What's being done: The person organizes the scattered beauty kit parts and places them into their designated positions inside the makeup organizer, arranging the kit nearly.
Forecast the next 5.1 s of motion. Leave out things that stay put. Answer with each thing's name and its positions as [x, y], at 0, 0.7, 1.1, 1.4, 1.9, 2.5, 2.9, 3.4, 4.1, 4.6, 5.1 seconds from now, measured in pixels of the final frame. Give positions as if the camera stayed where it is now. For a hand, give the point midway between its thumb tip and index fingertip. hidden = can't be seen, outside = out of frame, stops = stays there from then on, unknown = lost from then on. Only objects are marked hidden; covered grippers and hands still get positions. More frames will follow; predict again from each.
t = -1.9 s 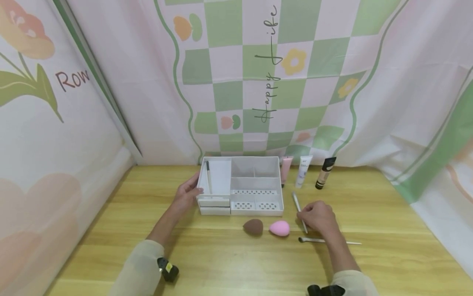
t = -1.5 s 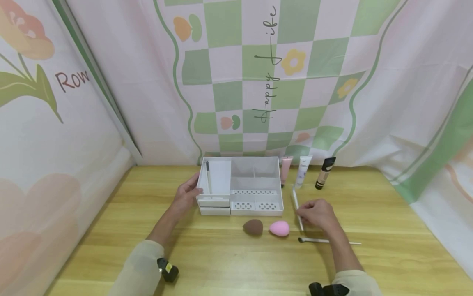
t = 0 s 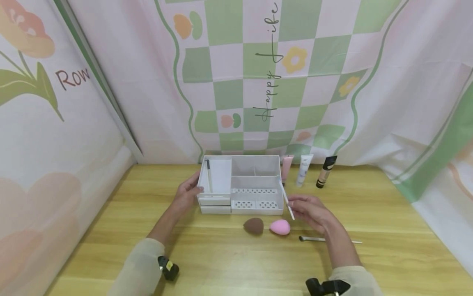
white makeup brush with pale tip: [287, 201] [275, 194] [264, 188] [258, 184] [242, 177] [230, 173] [224, 171] [218, 176] [218, 176] [218, 177] [212, 178]
right hand: [296, 201] [285, 196] [274, 193] [268, 190] [252, 182] [241, 176] [234, 175] [229, 179] stops

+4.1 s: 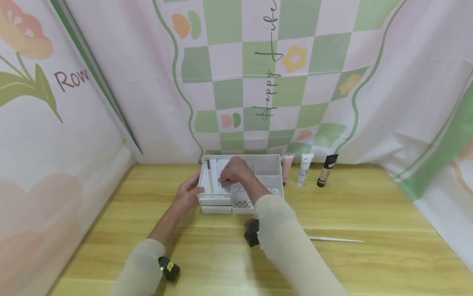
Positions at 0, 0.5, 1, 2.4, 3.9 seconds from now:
right hand: [231, 180] [231, 179] [230, 176] [281, 180] [343, 229]

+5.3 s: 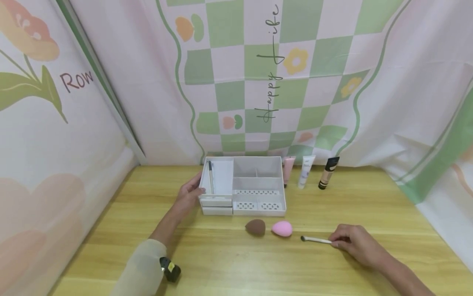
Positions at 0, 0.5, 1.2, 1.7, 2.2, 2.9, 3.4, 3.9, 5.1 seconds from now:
white makeup brush with dark bristles: [330, 242] [328, 241] [324, 229] [318, 226] [308, 219] [286, 204] [274, 195] [265, 189] [256, 181]
right hand: [339, 245] [338, 243] [336, 232] [328, 228] [318, 220] [297, 205] [285, 195] [276, 190] [266, 182]

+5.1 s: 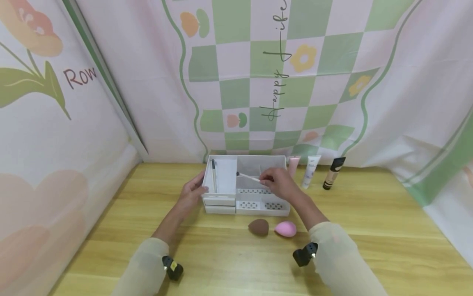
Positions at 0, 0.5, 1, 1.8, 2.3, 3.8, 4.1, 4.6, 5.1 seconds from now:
white makeup brush with dark bristles: [259, 181] [259, 184] [259, 189] [258, 191] stops
right hand: [270, 182] [270, 186] [269, 190] [269, 191] [270, 191] [276, 205] [275, 217] [273, 229] [272, 230]

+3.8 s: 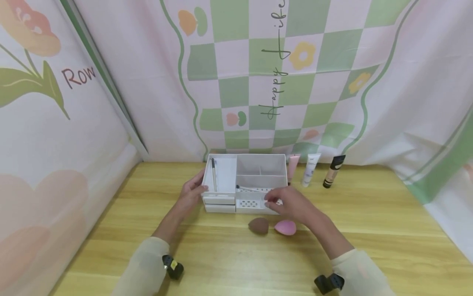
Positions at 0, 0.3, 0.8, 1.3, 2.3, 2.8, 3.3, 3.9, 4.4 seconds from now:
brown makeup sponge: [259, 225] [259, 225] [259, 225] [258, 225] [259, 224] [260, 213] [255, 201] [250, 200] [248, 200]
right hand: [276, 204] [275, 215] [273, 227] [272, 228] [274, 227] [274, 216] [269, 203] [263, 201] [261, 201]

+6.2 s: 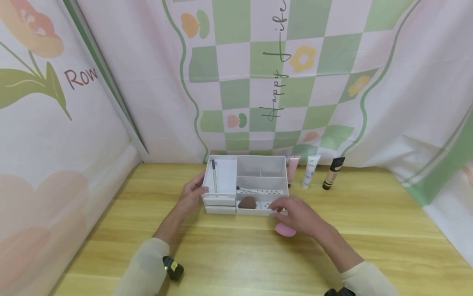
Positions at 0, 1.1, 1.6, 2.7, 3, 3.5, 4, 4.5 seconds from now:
pink makeup sponge: [285, 229] [286, 229] [287, 227] [275, 207] [273, 202] stops
right hand: [281, 213] [297, 230] [298, 230] [287, 208] stops

